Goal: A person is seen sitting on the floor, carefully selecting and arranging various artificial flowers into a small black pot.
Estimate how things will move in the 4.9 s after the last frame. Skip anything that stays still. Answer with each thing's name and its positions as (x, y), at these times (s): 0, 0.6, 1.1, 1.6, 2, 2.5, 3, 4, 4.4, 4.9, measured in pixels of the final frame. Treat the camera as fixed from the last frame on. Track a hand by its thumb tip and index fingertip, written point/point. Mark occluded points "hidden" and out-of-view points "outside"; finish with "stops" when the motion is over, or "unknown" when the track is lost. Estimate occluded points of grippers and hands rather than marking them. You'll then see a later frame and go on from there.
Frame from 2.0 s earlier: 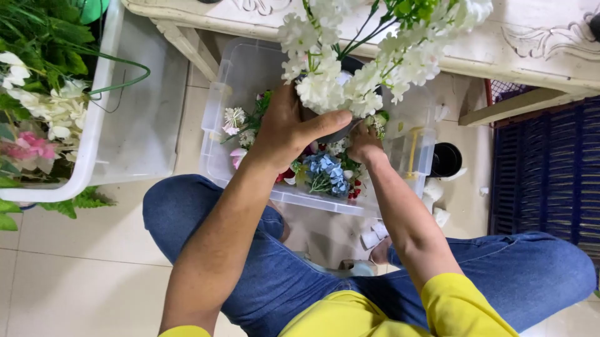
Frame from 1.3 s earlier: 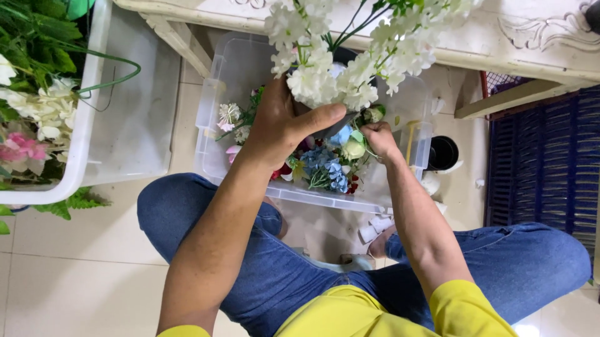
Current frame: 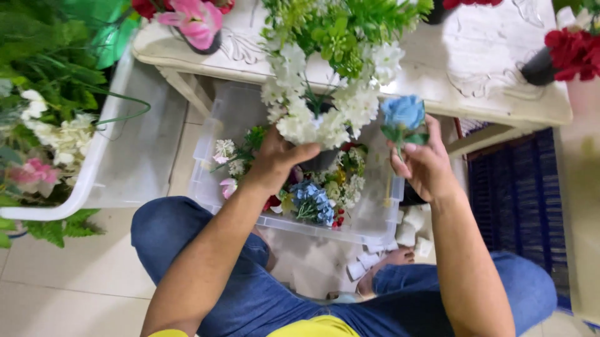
small black pot with white flowers and greenery: (317, 117) (329, 133) (334, 141) (336, 140) (339, 144) (338, 143) (341, 143) (335, 140) (340, 145) (339, 150)
blue artificial rose with leafy stem: (403, 114) (428, 180) (334, 203) (326, 205) (326, 208) (328, 209) (328, 209) (492, 160) (458, 163) (440, 191)
left hand: (323, 149)/(309, 104) (339, 177)/(340, 150) (352, 187)/(335, 141) (358, 185)/(338, 131) (355, 187)/(334, 134) (361, 190)/(343, 140) (355, 194)/(345, 150) (344, 180)/(337, 140) (350, 184)/(346, 146) (357, 189)/(343, 137)
right hand: (406, 145)/(415, 115) (422, 202)/(428, 157) (348, 221)/(356, 159) (335, 224)/(347, 165) (337, 225)/(350, 168) (340, 219)/(351, 168) (345, 221)/(353, 168) (392, 181)/(405, 169) (383, 174)/(408, 149) (373, 161)/(375, 158)

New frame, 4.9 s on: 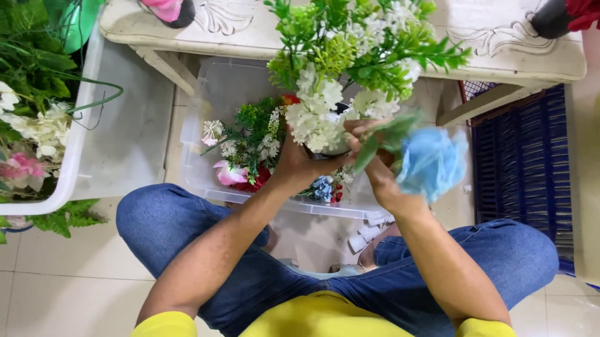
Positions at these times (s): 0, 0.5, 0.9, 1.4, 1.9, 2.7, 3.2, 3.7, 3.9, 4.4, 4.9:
small black pot with white flowers and greenery: (323, 122) (328, 125) (343, 112) (362, 91) (358, 96) (356, 108) (355, 112) stops
blue artificial rose with leafy stem: (430, 163) (422, 153) (465, 97) (486, 68) (425, 68) (413, 84) (409, 81) (410, 74) (408, 75) (412, 77) (414, 71)
left hand: (345, 164)/(327, 107) (345, 165)/(327, 116) (355, 160)/(357, 129) (378, 136)/(369, 82) (375, 139)/(366, 87) (371, 153)/(359, 87) (371, 155)/(360, 95) (371, 152)/(353, 92) (370, 151)/(351, 92) (374, 155)/(364, 99) (375, 157)/(366, 99)
right hand: (355, 134)/(359, 130) (353, 144)/(361, 133) (396, 114)/(404, 100) (425, 60)/(412, 72) (410, 98)/(410, 89) (402, 114)/(396, 94) (397, 114)/(384, 103) (386, 104)/(385, 94) (386, 102)/(387, 99) (394, 104)/(387, 94) (384, 97)/(383, 90)

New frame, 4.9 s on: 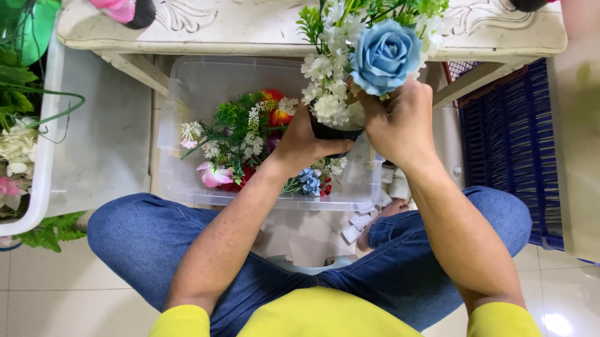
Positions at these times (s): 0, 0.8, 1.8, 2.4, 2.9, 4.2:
blue artificial rose with leafy stem: (385, 57) (371, 68) (371, 71) (363, 73) (366, 70) (379, 59)
right hand: (358, 86)/(357, 79) (370, 105)/(357, 90) (358, 96)/(376, 117) (357, 92)/(377, 114) (353, 93)/(371, 114) (350, 84)/(374, 118)

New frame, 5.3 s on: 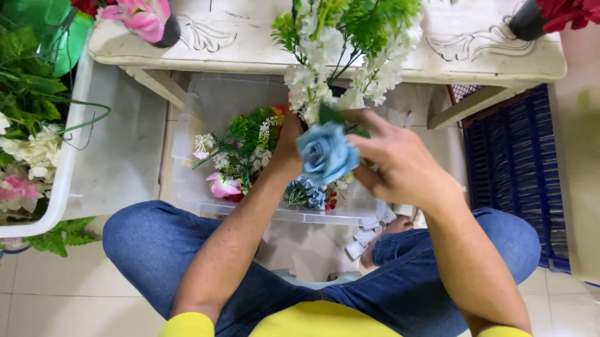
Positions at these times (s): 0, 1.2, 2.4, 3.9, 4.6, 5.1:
small black pot with white flowers and greenery: (326, 94) (330, 100) (323, 125) (333, 121) (339, 123) (338, 124)
blue artificial rose with leafy stem: (326, 154) (311, 171) (355, 107) (364, 90) (374, 94) (364, 94)
left hand: (343, 130)/(323, 80) (322, 128)/(307, 81) (354, 151)/(340, 94) (354, 150)/(341, 92) (354, 159)/(353, 108) (359, 156)/(348, 99)
right hand: (354, 160)/(345, 155) (336, 165)/(328, 166) (364, 103)/(376, 134) (371, 102)/(371, 122) (383, 117)/(372, 98) (379, 112)/(381, 122)

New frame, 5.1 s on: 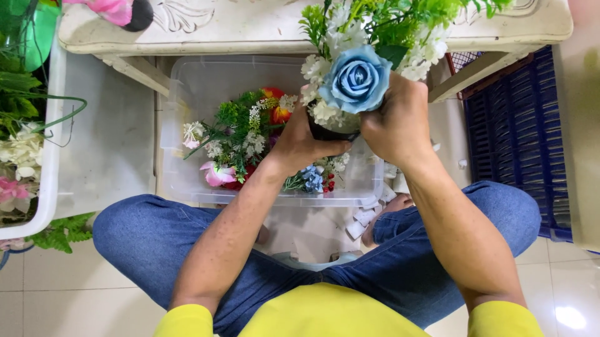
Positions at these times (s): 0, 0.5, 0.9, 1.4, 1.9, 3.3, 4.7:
small black pot with white flowers and greenery: (331, 112) (326, 110) (326, 109) (324, 110) (318, 113) (330, 118) (340, 98)
blue artificial rose with leafy stem: (356, 80) (353, 78) (353, 81) (348, 85) (342, 87) (341, 90) (328, 101)
left hand: (354, 145)/(341, 86) (354, 139)/(332, 80) (353, 137)/(335, 81) (345, 140)/(327, 86) (341, 137)/(323, 81) (344, 148)/(342, 100) outside
right hand: (372, 99)/(374, 109) (368, 105)/(369, 108) (363, 110)/(367, 109) (356, 102)/(357, 101) (351, 101)/(353, 106) (392, 66)/(430, 4) (324, 135)/(330, 94)

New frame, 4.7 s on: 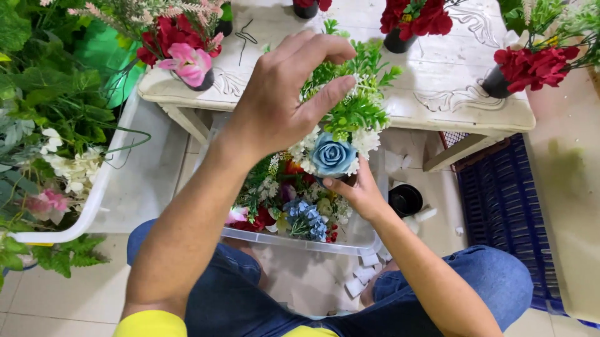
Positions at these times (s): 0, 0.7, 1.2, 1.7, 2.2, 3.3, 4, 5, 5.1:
small black pot with white flowers and greenery: (342, 154) (339, 165) (339, 163) (338, 172) (340, 163) (316, 151) (302, 141) (283, 130) (283, 130)
blue artificial rose with leafy stem: (333, 155) (338, 148) (347, 141) (336, 151) (350, 135) (326, 128) (321, 127) (300, 119) (302, 119)
left hand: (353, 80)/(352, 55) (331, 58)/(340, 51) (340, 59)/(344, 59) (341, 68)/(349, 51) (297, 119)/(279, 84) (324, 166)/(322, 132) (318, 167)/(312, 129) (296, 157)/(293, 133) (297, 157)/(292, 128)
right hand: (328, 182)/(335, 151) (336, 180)/(343, 141) (343, 178)/(348, 139) (332, 185)/(344, 148) (337, 173)/(352, 135) (354, 152)/(343, 148) (331, 200)/(337, 200) (315, 193)/(323, 187) (313, 198)/(321, 190)

